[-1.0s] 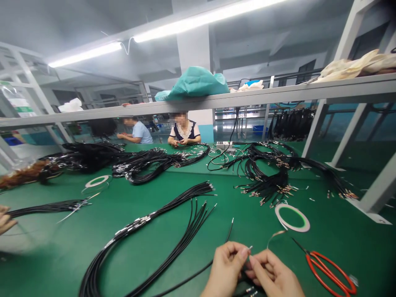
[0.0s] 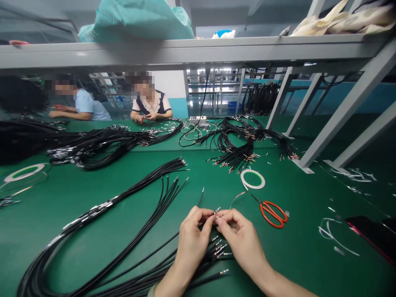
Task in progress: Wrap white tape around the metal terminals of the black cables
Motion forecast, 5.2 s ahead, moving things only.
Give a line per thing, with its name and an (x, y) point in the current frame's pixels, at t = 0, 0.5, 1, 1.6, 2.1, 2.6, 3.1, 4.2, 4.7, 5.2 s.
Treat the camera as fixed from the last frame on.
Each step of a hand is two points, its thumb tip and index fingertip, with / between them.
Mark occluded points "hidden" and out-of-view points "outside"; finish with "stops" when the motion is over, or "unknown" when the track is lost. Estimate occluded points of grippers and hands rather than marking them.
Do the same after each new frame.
left hand: (212, 217)/(215, 214) (213, 219)/(216, 211) (214, 219)/(220, 214) (218, 216)/(218, 214) (216, 211)/(217, 220) (214, 211)/(214, 213) (214, 214)/(215, 214) (217, 216)/(217, 222) (214, 216)/(215, 229) (217, 221)/(212, 221)

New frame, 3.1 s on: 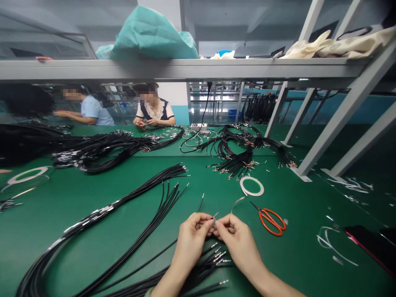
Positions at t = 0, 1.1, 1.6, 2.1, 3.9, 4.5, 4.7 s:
black cable with metal terminal: (213, 219) (214, 219) (212, 224) (214, 223) (207, 223) (215, 227) (213, 226)
strip of white tape: (233, 206) (231, 204) (228, 207) (225, 211) (223, 214) (225, 213) (222, 210)
left hand: (214, 220)/(215, 220) (217, 221)/(217, 228) (214, 222)/(215, 235) (217, 227)/(212, 227) (210, 224)/(214, 231) (216, 225)/(218, 234) (215, 225)/(217, 235)
right hand: (217, 222)/(216, 228) (218, 221)/(218, 229) (214, 225)/(214, 233) (216, 227)/(216, 232) (220, 220)/(222, 217) (217, 217)/(221, 209) (218, 215)/(220, 207)

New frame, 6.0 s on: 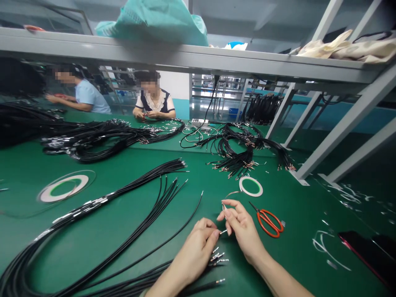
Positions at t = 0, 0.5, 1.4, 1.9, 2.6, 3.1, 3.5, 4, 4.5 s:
black cable with metal terminal: (220, 233) (212, 219) (210, 224) (209, 222) (211, 221) hidden hidden hidden hidden
black cable with metal terminal: (199, 201) (199, 201) (199, 201) (199, 201) (199, 201) (199, 201) (215, 217) (215, 219) (214, 221)
strip of white tape: (223, 205) (226, 209) (216, 223) (215, 226) (218, 223) (227, 219) (228, 209) (224, 208) (224, 210)
left hand: (220, 233)/(225, 248) (214, 225)/(215, 221) (208, 220)/(213, 224) (208, 218)/(213, 225) (209, 218)/(213, 220) (204, 215)/(200, 200) (215, 220)/(215, 226) (219, 223)/(216, 228) (220, 223)/(218, 230)
right hand: (227, 209)/(223, 204) (219, 216)/(217, 220) (213, 225)/(214, 231) (218, 217)/(218, 226) (213, 226)/(209, 215) (218, 219)/(216, 222) (229, 207)/(226, 212) (225, 212)/(220, 213) (219, 218)/(215, 217)

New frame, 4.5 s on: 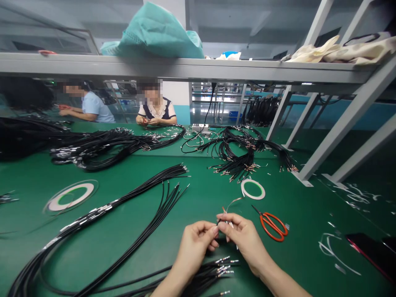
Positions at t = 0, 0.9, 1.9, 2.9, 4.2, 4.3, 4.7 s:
strip of white tape: (226, 214) (228, 207) (232, 214) stops
left hand: (222, 227)/(221, 234) (219, 225)/(218, 220) (219, 230)/(222, 227) (221, 232)/(229, 220) (220, 222)/(217, 219) (220, 222)/(217, 221) (221, 222)/(218, 224)
right hand: (221, 222)/(218, 221) (232, 215)/(227, 212) (225, 223)/(228, 232) (225, 223)/(229, 231) (222, 224)/(219, 221) (222, 224)/(219, 226) (223, 223)/(222, 230)

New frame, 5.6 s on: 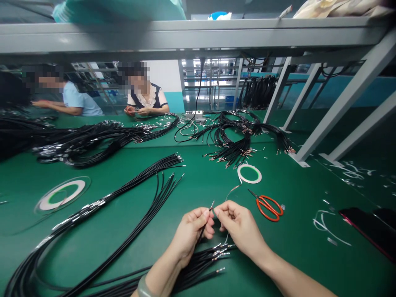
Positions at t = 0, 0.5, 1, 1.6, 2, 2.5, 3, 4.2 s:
black cable with metal terminal: (210, 210) (210, 212) (211, 212) (211, 210) (210, 212) (209, 217) (213, 220) (208, 216)
strip of white tape: (226, 200) (226, 200) (225, 199) (222, 201) (221, 200) (216, 201) (222, 206) (215, 221)
left hand: (214, 211)/(214, 216) (214, 212)/(214, 221) (217, 219)/(211, 228) (215, 213)/(213, 213) (214, 214)/(214, 216) (215, 216)/(214, 220) (210, 220)/(214, 223) (214, 216)/(210, 213)
right hand: (216, 209)/(215, 216) (216, 209)/(215, 216) (214, 209)/(214, 217) (221, 200)/(219, 201) (213, 207)/(212, 209) (213, 208)/(211, 214) (229, 201)/(224, 199) (213, 215)/(209, 215)

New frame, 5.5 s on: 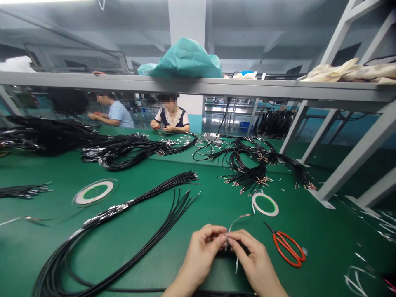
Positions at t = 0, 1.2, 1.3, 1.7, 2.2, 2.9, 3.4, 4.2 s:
black cable with metal terminal: (225, 237) (219, 241) (220, 243) (222, 242) (225, 241) (227, 237) hidden hidden
black cable with metal terminal: (195, 198) (195, 198) (195, 198) (195, 198) (195, 198) (195, 198) (195, 198) (200, 211)
strip of white tape: (229, 231) (228, 239) (228, 239) (229, 241) (232, 245) (236, 240) (241, 235) (242, 234)
left hand: (228, 237)/(229, 232) (228, 239)/(225, 238) (227, 241)/(225, 237) (226, 240)/(226, 235) (227, 240)/(227, 237) (227, 234)/(227, 235) (211, 229)/(211, 218) (192, 234)/(193, 236)

